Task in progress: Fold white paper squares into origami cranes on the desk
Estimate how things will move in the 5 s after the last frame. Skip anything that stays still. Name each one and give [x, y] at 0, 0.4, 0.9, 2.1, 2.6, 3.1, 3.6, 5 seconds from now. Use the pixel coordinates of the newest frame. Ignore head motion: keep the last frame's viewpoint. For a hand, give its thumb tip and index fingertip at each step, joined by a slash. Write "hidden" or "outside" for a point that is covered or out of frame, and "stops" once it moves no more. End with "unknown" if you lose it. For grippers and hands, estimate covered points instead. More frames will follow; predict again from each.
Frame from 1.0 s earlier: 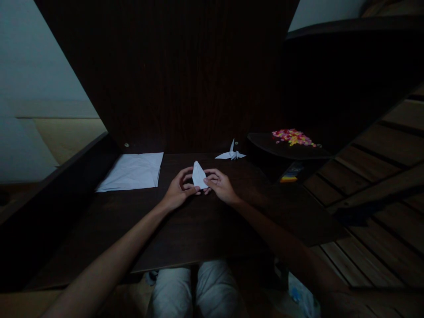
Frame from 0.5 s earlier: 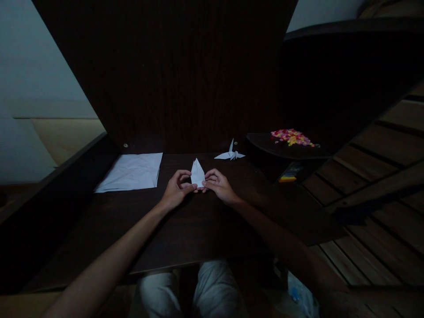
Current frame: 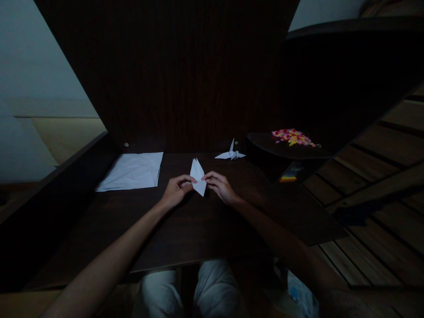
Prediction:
left hand: [197, 186]/[196, 183] [198, 184]/[196, 182] [200, 186]/[195, 181] [196, 180]/[199, 179] [196, 182]/[195, 178] [198, 184]/[193, 172] [197, 183]/[193, 169] [195, 181]/[195, 179]
right hand: [205, 180]/[204, 180] [201, 184]/[204, 181] [202, 182]/[209, 178] [202, 184]/[199, 186] [204, 181]/[206, 170] [202, 182]/[203, 172] [203, 183]/[202, 166] [205, 182]/[201, 179]

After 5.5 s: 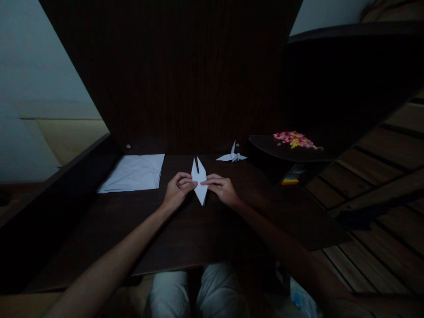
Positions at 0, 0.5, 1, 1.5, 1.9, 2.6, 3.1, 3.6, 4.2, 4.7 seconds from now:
white origami crane: [199, 182] [200, 182] [200, 183] [202, 186] [199, 183] [199, 183] [199, 197] [199, 201] stops
left hand: [198, 184]/[191, 179] [199, 185]/[186, 177] [203, 187]/[199, 185] [204, 190]/[198, 193] [202, 187]/[198, 188] [202, 187]/[198, 187] [204, 200]/[205, 197] [205, 206]/[205, 204] stops
right hand: [206, 186]/[202, 185] [205, 183]/[208, 175] [205, 184]/[213, 177] [203, 186]/[207, 187] [202, 187]/[205, 188] [204, 185]/[204, 188] [208, 184]/[206, 185] [208, 188]/[202, 183] [211, 191]/[209, 185] [210, 194]/[211, 186]

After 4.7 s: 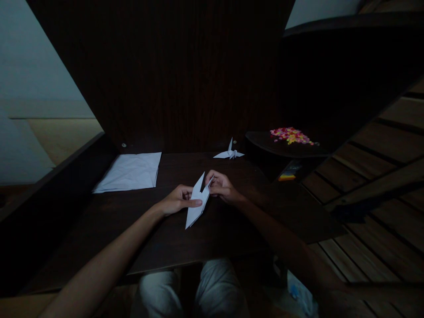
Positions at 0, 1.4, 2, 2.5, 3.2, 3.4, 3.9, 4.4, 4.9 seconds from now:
white origami crane: [198, 200] [196, 191] [195, 187] [196, 186] [198, 183] [198, 181] [199, 179] [201, 184] [201, 184]
left hand: [203, 205]/[203, 203] [202, 193]/[201, 192] [200, 189]/[200, 186] [199, 187]/[197, 187] [198, 187]/[196, 182] [197, 186]/[192, 173] [198, 184]/[189, 175] [201, 188]/[197, 184] [202, 187]/[202, 191]
right hand: [207, 191]/[208, 184] [206, 177]/[207, 174] [204, 177]/[204, 184] [200, 178]/[204, 192] [200, 181]/[204, 184] [201, 179]/[205, 183] [205, 177]/[209, 180] [200, 182]/[202, 188] [201, 182]/[204, 187]

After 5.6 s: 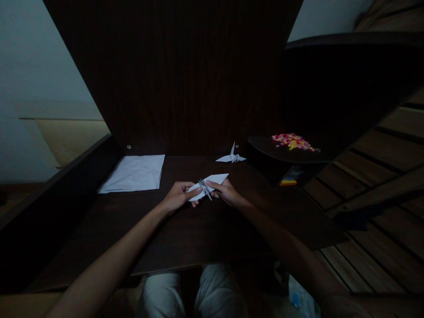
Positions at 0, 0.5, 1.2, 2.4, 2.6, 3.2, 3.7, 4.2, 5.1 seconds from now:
white origami crane: [205, 187] [205, 187] [206, 184] [207, 185] [207, 185] [207, 185] [207, 185] [207, 187] [196, 174]
left hand: [205, 190]/[203, 195] [204, 190]/[201, 195] [203, 189]/[201, 193] [202, 189]/[200, 193] [202, 189]/[200, 194] [202, 190]/[199, 194] [201, 190]/[198, 194] [202, 191]/[198, 196] [195, 179]/[195, 181]
right hand: [206, 182]/[207, 185] [208, 180]/[209, 183] [210, 179]/[211, 181] [213, 176]/[213, 181] [213, 176]/[214, 182] [213, 177]/[214, 182] [214, 176]/[215, 184] [215, 174]/[212, 184] [219, 173]/[215, 175]

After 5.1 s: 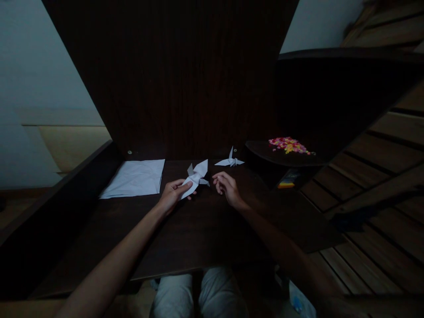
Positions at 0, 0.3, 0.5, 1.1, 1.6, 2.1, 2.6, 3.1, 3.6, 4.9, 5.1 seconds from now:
white origami crane: [196, 178] [186, 167] [180, 163] [192, 152] [199, 153] [206, 158] stops
left hand: [194, 184]/[195, 185] [193, 183]/[193, 184] [194, 184]/[195, 185] [171, 172]/[176, 176] [175, 175]/[179, 177] [176, 176]/[180, 178] [172, 178]/[171, 177] [159, 178]/[151, 179] [158, 178]/[152, 181] [150, 174]/[148, 178] [154, 169]/[154, 171]
right hand: [218, 177]/[214, 179] [204, 190]/[206, 182] [203, 186]/[202, 185] [212, 164]/[211, 169] [213, 163]/[213, 166] [208, 167]/[213, 167] [210, 180]/[216, 186] [217, 185]/[220, 191] [217, 184]/[220, 191] [216, 184]/[219, 191] [211, 181]/[212, 188]

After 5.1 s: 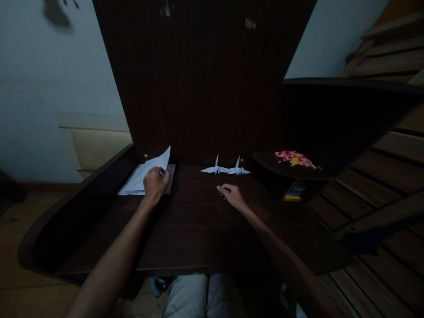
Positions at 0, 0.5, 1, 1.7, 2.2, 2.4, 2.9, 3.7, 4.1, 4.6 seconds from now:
white paper square: [147, 173] [198, 192] [207, 188] [208, 186] [203, 182] [201, 183] [202, 188] [196, 191] [195, 191] [192, 193]
left hand: [168, 171]/[167, 174] [209, 193]/[205, 193] [171, 184]/[175, 176] [191, 184]/[189, 180] [187, 183]/[186, 181] [186, 183]/[185, 182] [184, 179]/[181, 177] [178, 179]/[175, 176] [184, 175]/[186, 178] unknown
right hand: [218, 187]/[219, 194] [211, 189]/[209, 186] [220, 184]/[219, 182] [221, 183]/[219, 181] [216, 191]/[216, 193] [216, 191]/[216, 195] [219, 194]/[218, 194] [223, 200]/[208, 201] [211, 204]/[205, 202] [207, 205]/[199, 194]

